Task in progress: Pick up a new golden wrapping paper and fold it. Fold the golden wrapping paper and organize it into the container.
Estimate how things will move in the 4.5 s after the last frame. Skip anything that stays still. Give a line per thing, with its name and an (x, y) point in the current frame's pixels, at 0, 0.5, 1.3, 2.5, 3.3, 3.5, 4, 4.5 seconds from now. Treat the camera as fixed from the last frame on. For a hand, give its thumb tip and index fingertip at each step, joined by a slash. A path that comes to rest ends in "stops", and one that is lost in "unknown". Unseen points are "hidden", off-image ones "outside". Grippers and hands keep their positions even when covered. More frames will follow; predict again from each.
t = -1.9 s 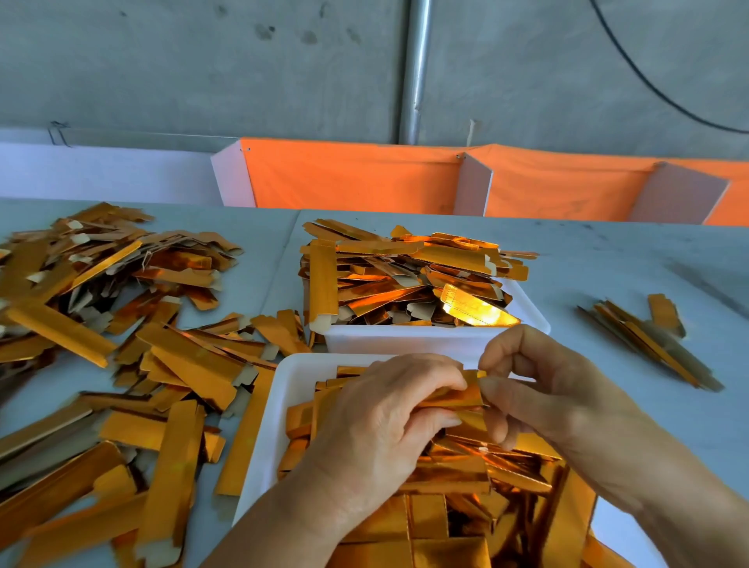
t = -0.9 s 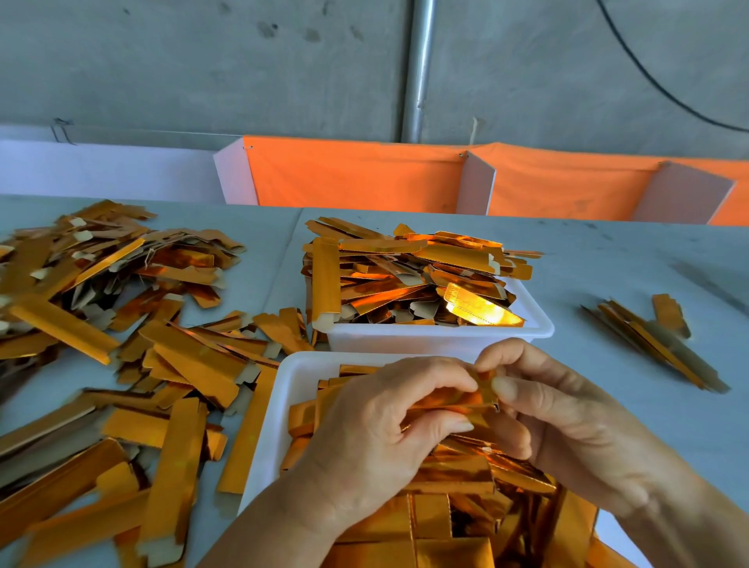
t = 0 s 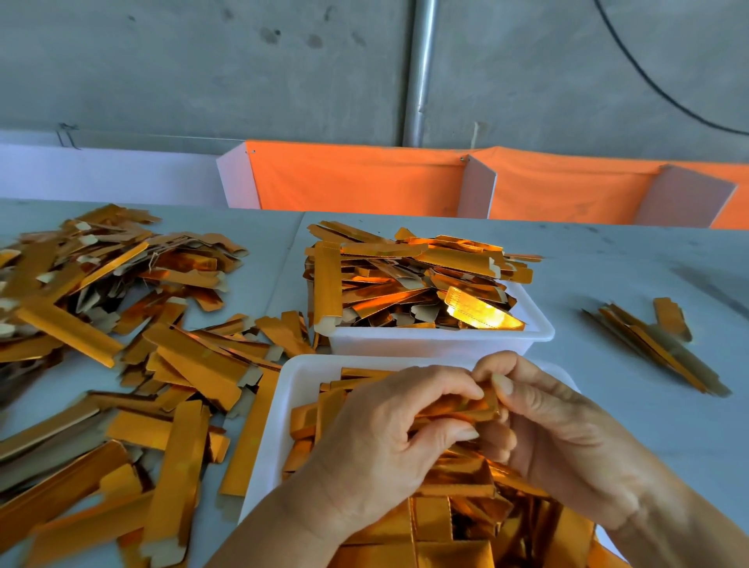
folded gold paper box: (462, 405) (452, 394) (464, 428) stops
shiny gold paper box blank: (482, 310) (482, 310) (478, 308) (471, 354) (454, 348) (444, 359) stops
left hand: (482, 426)/(486, 386) (461, 399)/(462, 369) (422, 367)/(430, 367) (489, 414)/(464, 325) (451, 379)/(448, 330) (448, 372)/(441, 349) (445, 363)/(439, 353) (451, 374)/(444, 357)
right hand: (503, 393)/(470, 382) (492, 384)/(491, 393) (479, 312)/(475, 285) (499, 355)/(462, 311) (492, 327)/(523, 299) (448, 359)/(451, 344) (445, 359)/(458, 346) (440, 368)/(441, 363)

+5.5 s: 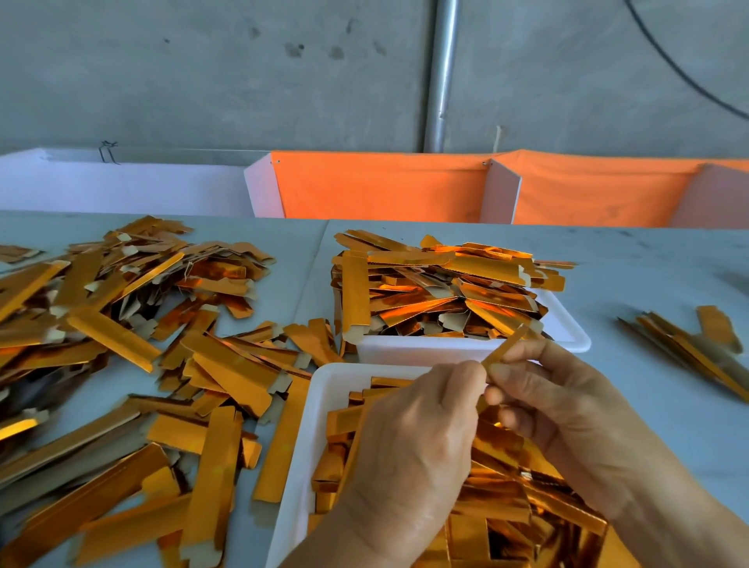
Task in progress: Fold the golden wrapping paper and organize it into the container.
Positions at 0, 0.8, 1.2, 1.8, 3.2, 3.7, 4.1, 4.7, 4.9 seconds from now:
shiny gold paper box blank: (490, 367) (488, 358) (492, 368) (496, 389) (480, 370) (486, 376) (490, 383) stops
left hand: (478, 383)/(477, 382) (488, 383)/(492, 362) (463, 377)/(488, 353) (468, 387)/(507, 377) (485, 402)/(470, 338) (484, 423)/(472, 351) (492, 426)/(486, 362) (524, 413)/(489, 339) (525, 421)/(482, 336)
right hand: (493, 379)/(486, 362) (477, 366)/(495, 368) (513, 358)/(496, 321) (523, 355)/(500, 342) (495, 377)/(506, 375) (516, 387)/(512, 383) (506, 396)/(480, 383) (527, 365)/(492, 378) (529, 363)/(504, 385)

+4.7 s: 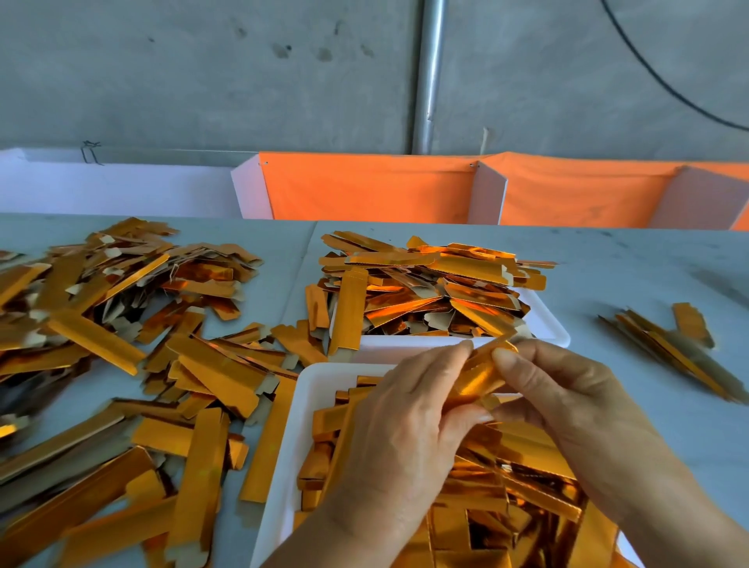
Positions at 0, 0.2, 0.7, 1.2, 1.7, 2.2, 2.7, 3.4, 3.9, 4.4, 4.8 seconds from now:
shiny gold paper box blank: (473, 377) (472, 380) (477, 395) (476, 413) (484, 422) (479, 419) (468, 394) (467, 392) (468, 388) (478, 375) (484, 376)
left hand: (501, 407)/(469, 337) (501, 414)/(463, 333) (467, 386)/(468, 377) (475, 397)/(472, 390) (502, 414)/(472, 418) (513, 415)/(478, 420) (491, 401)/(457, 385) (473, 399)/(465, 375) (468, 394)/(463, 373) (495, 408)/(467, 341) (491, 415)/(465, 353)
right hand: (503, 360)/(471, 374) (506, 358)/(483, 381) (492, 361)/(511, 352) (489, 368)/(513, 297) (484, 376)/(481, 322) (479, 371)/(486, 319) (517, 351)/(527, 331) (494, 362)/(490, 361) (482, 361)/(494, 370) (501, 360)/(492, 365) (506, 391)/(503, 376)

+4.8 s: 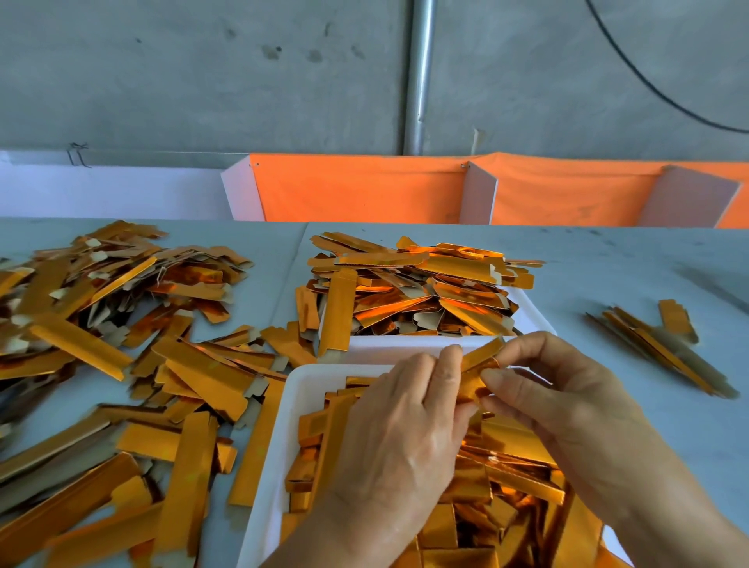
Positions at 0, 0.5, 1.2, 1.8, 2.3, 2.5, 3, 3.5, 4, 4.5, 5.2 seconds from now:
shiny gold paper box blank: (469, 375) (464, 377) (468, 390) (464, 383) (469, 380) (471, 380) (476, 388) (471, 391) (471, 402) (463, 386) (465, 399)
left hand: (476, 413)/(451, 351) (488, 406)/(452, 356) (491, 412)/(471, 351) (483, 417)/(455, 358) (491, 406)/(464, 350) (490, 409)/(474, 338) (470, 391)/(478, 359) (459, 385)/(456, 382) (455, 392)/(450, 386) (492, 407)/(472, 354) (484, 419)/(484, 370)
right hand: (490, 388)/(487, 374) (480, 396)/(485, 374) (495, 397)/(482, 386) (498, 420)/(466, 389) (494, 391)/(470, 375) (501, 397)/(477, 379) (494, 413)/(471, 386) (498, 398)/(504, 340) (502, 385)/(484, 357) (517, 356)/(483, 344) (539, 391)/(506, 388)

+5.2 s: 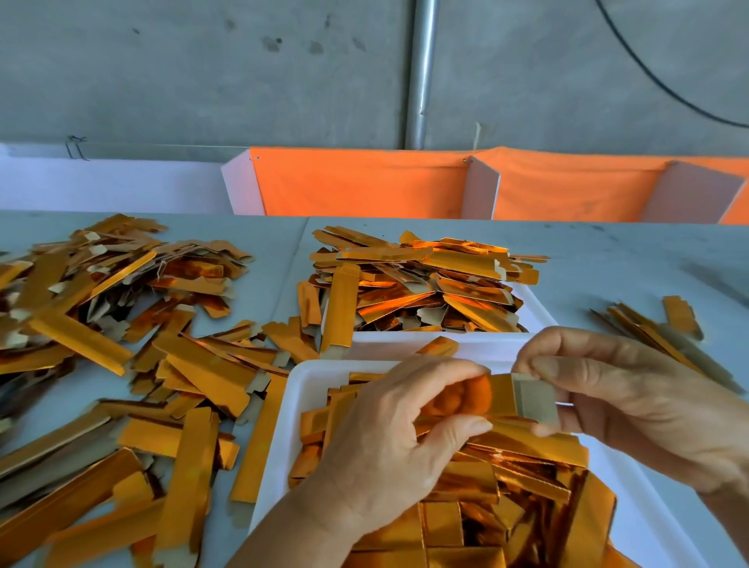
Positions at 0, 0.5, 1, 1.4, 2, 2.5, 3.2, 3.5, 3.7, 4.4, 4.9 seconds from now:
shiny gold paper box blank: (473, 397) (479, 404) (455, 387) (447, 380) (448, 386) (461, 400) (463, 401) (464, 400) (464, 399) (473, 404) (460, 395)
left hand: (493, 417)/(492, 367) (499, 423)/(498, 378) (480, 408)/(480, 360) (475, 399)/(471, 349) (478, 407)/(474, 353) (489, 420)/(481, 367) (485, 423)/(480, 369) (483, 425)/(477, 369) (484, 425)/(479, 368) (490, 424)/(483, 365) (483, 416)/(476, 361)
right hand: (552, 389)/(515, 386) (540, 411)/(525, 397) (523, 372)/(511, 365) (508, 399)/(498, 375) (504, 385)/(511, 375) (487, 407)/(505, 395) (521, 435)/(494, 392) (514, 413)/(500, 395) (501, 407)/(500, 393) (522, 402)/(502, 387) (494, 380)/(495, 393)

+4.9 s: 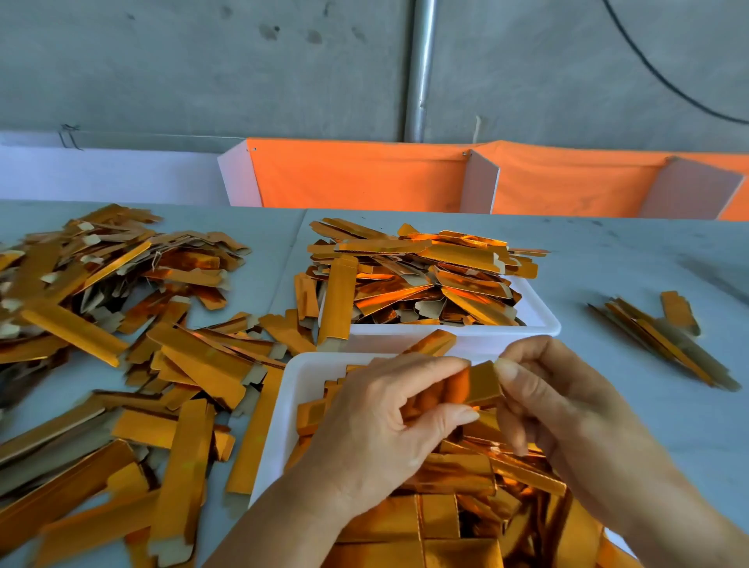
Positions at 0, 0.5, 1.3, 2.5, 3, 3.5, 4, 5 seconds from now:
shiny gold paper box blank: (459, 388) (485, 402) (450, 353) (452, 389) (453, 390) stops
left hand: (482, 409)/(476, 354) (471, 407)/(499, 366) (450, 367)/(460, 337) (489, 417)/(473, 354) (481, 411)/(474, 361) (485, 415)/(479, 362) (485, 418)/(478, 364) (483, 420)/(483, 373)
right hand: (494, 373)/(494, 385) (510, 376)/(460, 386) (509, 320)/(485, 294) (473, 382)/(489, 381) (519, 396)/(478, 368) (516, 402)/(501, 384) (472, 409)/(484, 385) (501, 391)/(489, 380)

